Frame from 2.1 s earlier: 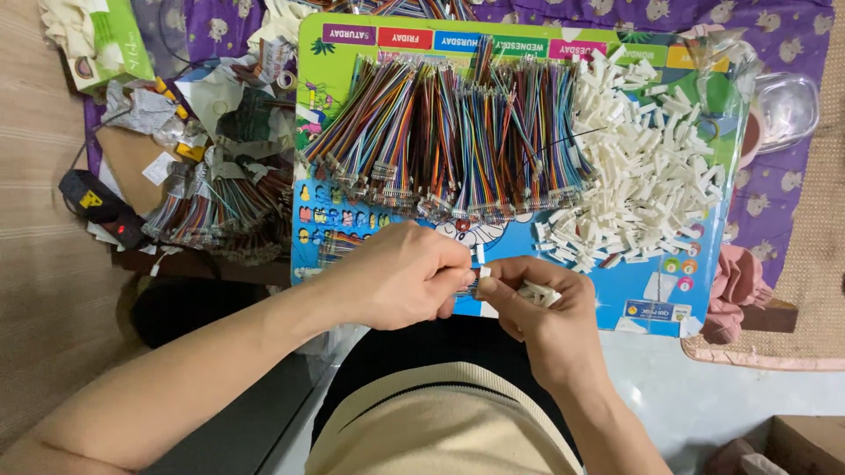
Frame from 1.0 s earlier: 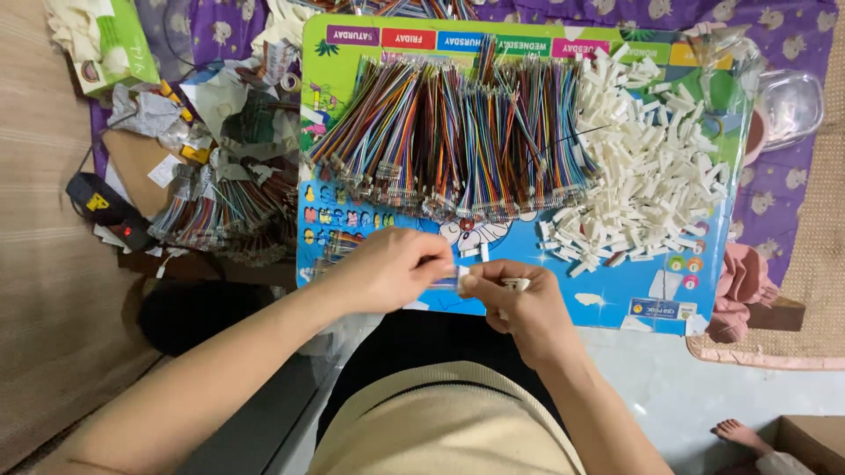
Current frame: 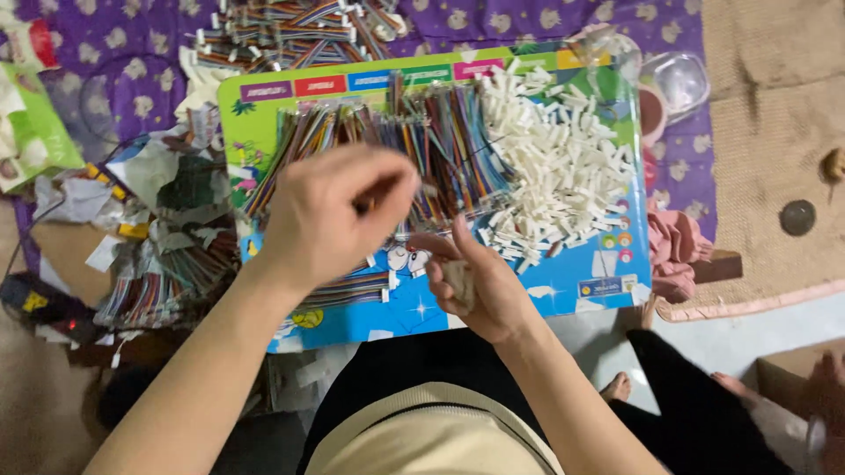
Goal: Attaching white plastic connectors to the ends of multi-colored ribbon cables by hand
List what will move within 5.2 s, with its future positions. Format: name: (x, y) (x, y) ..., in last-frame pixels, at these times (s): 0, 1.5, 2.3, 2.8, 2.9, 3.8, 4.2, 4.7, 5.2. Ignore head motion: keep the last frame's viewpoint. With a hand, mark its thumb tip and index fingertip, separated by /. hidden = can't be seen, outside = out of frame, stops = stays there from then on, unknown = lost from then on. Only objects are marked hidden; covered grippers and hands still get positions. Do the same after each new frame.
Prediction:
multi-colored ribbon cable: (420, 191) (417, 320) (401, 327) (416, 263) (423, 259) (379, 321) (380, 321) (368, 313) (368, 307)
handful of white plastic connectors: (457, 281) hidden hidden hidden (483, 298) (468, 274) (476, 278) (501, 292) (499, 289)
left hand: (420, 181)/(418, 187) (476, 259)/(471, 272) (463, 276)/(454, 293) (442, 261)/(447, 277) (443, 258)/(445, 278) (446, 297)/(446, 307) (449, 300)/(451, 308) (441, 303)/(438, 312) (433, 297)/(436, 306)
right hand: (459, 216)/(407, 239) (465, 227)/(461, 262) (457, 242)/(450, 260) (456, 240)/(448, 246) (464, 237)/(450, 247) (452, 282)/(446, 267) (452, 279)/(444, 277) (471, 291)/(459, 279) (467, 286)/(453, 275)

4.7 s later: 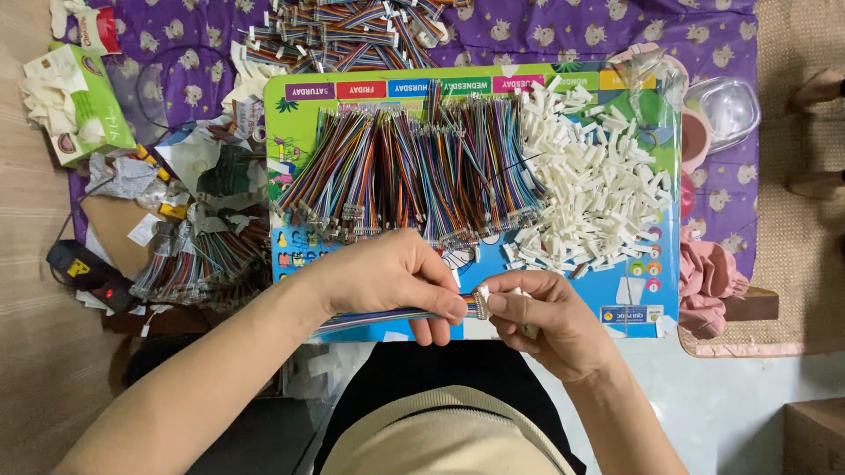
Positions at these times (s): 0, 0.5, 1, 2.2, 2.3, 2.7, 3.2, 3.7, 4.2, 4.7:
handful of white plastic connectors: (524, 310) (522, 307) (519, 300) (509, 300) (509, 301) (510, 303) (510, 304) (502, 301) stops
left hand: (462, 315)/(458, 324) (455, 308)/(457, 317) (453, 306)/(454, 318) (452, 313)/(436, 325) (449, 312)/(431, 326) (448, 317)/(435, 329) (450, 318)/(431, 328) (444, 321)/(427, 330) (443, 324)/(426, 333) (451, 317)/(427, 334)
right hand: (494, 306)/(482, 292) (490, 300)/(477, 288) (487, 303)/(477, 290) (481, 305)/(470, 297) (480, 305)/(467, 297) (482, 306)/(470, 296) (481, 309)/(469, 298) (469, 309)/(460, 302) (465, 311)/(460, 305) (459, 306)/(459, 306)

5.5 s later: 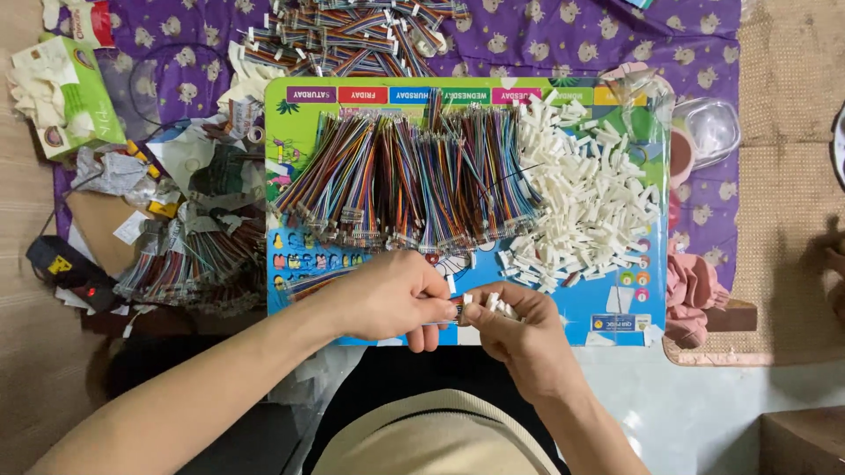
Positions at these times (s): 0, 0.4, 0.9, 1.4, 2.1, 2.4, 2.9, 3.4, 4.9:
multi-colored ribbon cable: (412, 322) (401, 326) (438, 304) (449, 303) stops
handful of white plastic connectors: (499, 305) (504, 307) (511, 300) (513, 302) stops
left hand: (450, 315)/(429, 337) (458, 318)/(443, 339) (465, 310)/(442, 334) (458, 309)/(452, 306) (463, 306)/(442, 318) (464, 306)/(441, 317) (462, 319)/(442, 326) (462, 327)/(440, 335) (452, 321)/(443, 324)
right hand: (465, 307)/(468, 317) (473, 313)/(470, 310) (478, 304)/(477, 307) (483, 303)/(481, 306) (485, 303)/(484, 307) (484, 305)/(484, 308) (482, 309)/(483, 311) (486, 310)/(486, 317) (479, 305)/(478, 308)

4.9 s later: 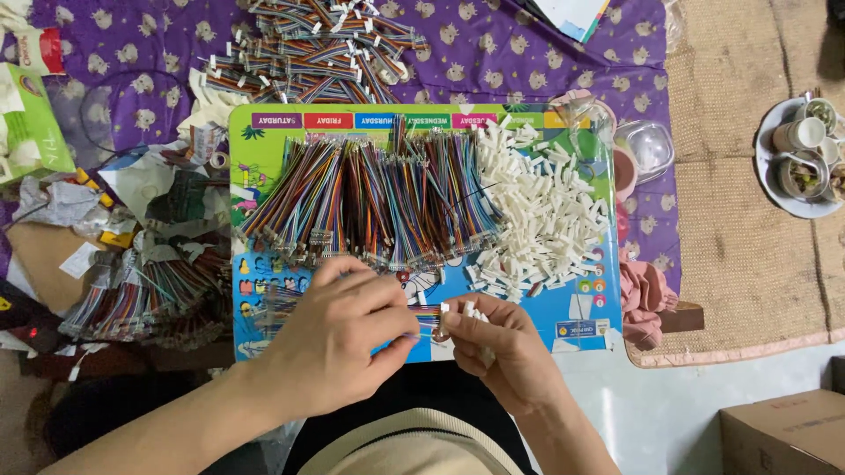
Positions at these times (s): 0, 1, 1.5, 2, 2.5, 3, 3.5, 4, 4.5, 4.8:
multi-colored ribbon cable: (412, 315) (401, 309) (403, 312) (351, 309) (352, 313) (368, 280) (365, 290) (357, 298) (376, 303) (381, 313)
handful of white plastic connectors: (475, 317) (465, 307) (467, 310) (466, 313) (469, 314) (485, 299) (487, 305) (471, 310) (466, 311) (463, 313)
left hand: (419, 332)/(411, 335) (407, 313)/(394, 321) (406, 310)/(394, 324) (407, 319)/(397, 334) (413, 319)/(405, 330) (418, 352)/(428, 343) (422, 317)/(408, 323) (421, 321)/(413, 316) (419, 324)/(415, 304) (407, 318)/(387, 329)
right hand: (445, 316)/(445, 319) (440, 311)/(434, 307) (438, 314)/(433, 314) (438, 317)/(436, 316) (441, 317)/(436, 315) (463, 296)/(460, 292) (460, 305)/(454, 297) (443, 307)/(438, 303) (436, 310)/(432, 314) (429, 316)/(425, 309)

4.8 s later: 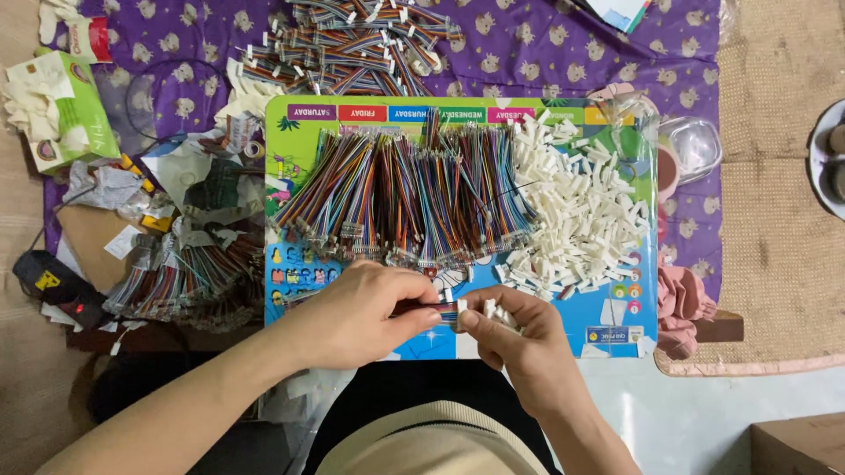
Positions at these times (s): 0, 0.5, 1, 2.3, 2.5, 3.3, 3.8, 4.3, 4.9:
multi-colored ribbon cable: (416, 310) (432, 312) (361, 306) hidden hidden hidden hidden hidden hidden
multi-colored ribbon cable: hidden hidden hidden (468, 217) (455, 220) (428, 329) (403, 321) (396, 317) (390, 334)
handful of white plastic connectors: (499, 314) (480, 310) hidden (494, 341) hidden hidden hidden hidden (481, 315)
left hand: (443, 317)/(421, 326) (456, 315)/(434, 328) (392, 291)/(395, 295) (474, 293)/(488, 291) (475, 278)/(482, 281) (488, 287)/(491, 298) (475, 274)/(466, 296) (453, 270)/(461, 283) (450, 302)/(452, 320)
right hand: (465, 315)/(460, 308) (455, 307)/(444, 307) (484, 277)/(476, 293) (467, 299)/(481, 331) (448, 303)/(474, 340) (495, 256)/(507, 302) (475, 248)/(465, 265) (476, 244)/(486, 300) (455, 266)/(449, 272)

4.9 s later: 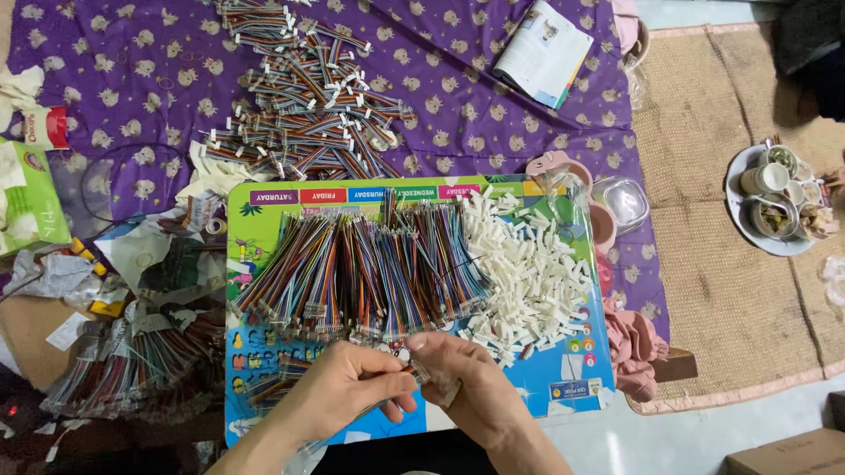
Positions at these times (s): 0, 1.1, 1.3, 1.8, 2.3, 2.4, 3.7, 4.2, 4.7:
multi-colored ribbon cable: (357, 420) (344, 413) (343, 407) (343, 417) (393, 405) (403, 389) (306, 390) stops
multi-colored ribbon cable: hidden hidden hidden hidden hidden hidden (400, 282) (436, 315) (448, 312)
handful of white plastic connectors: (445, 389) (466, 410) (462, 402) (463, 390) (465, 397) (465, 390) hidden (494, 425) (474, 430)
left hand: (414, 381)/(416, 399) (417, 406)/(396, 420) (415, 404)/(396, 414) (413, 400)/(393, 415) (404, 408)/(383, 435) (413, 393)/(395, 422) (384, 350)/(391, 358) (421, 305)/(437, 298) (452, 383)/(427, 413)
right hand: (417, 342)/(412, 348) (438, 384)/(428, 373) (438, 387)/(427, 376) (420, 384)/(421, 391) (414, 397)/(423, 404) (420, 385)/(425, 393) (413, 317)/(420, 332) (467, 377)/(449, 393) (452, 383)/(460, 432)

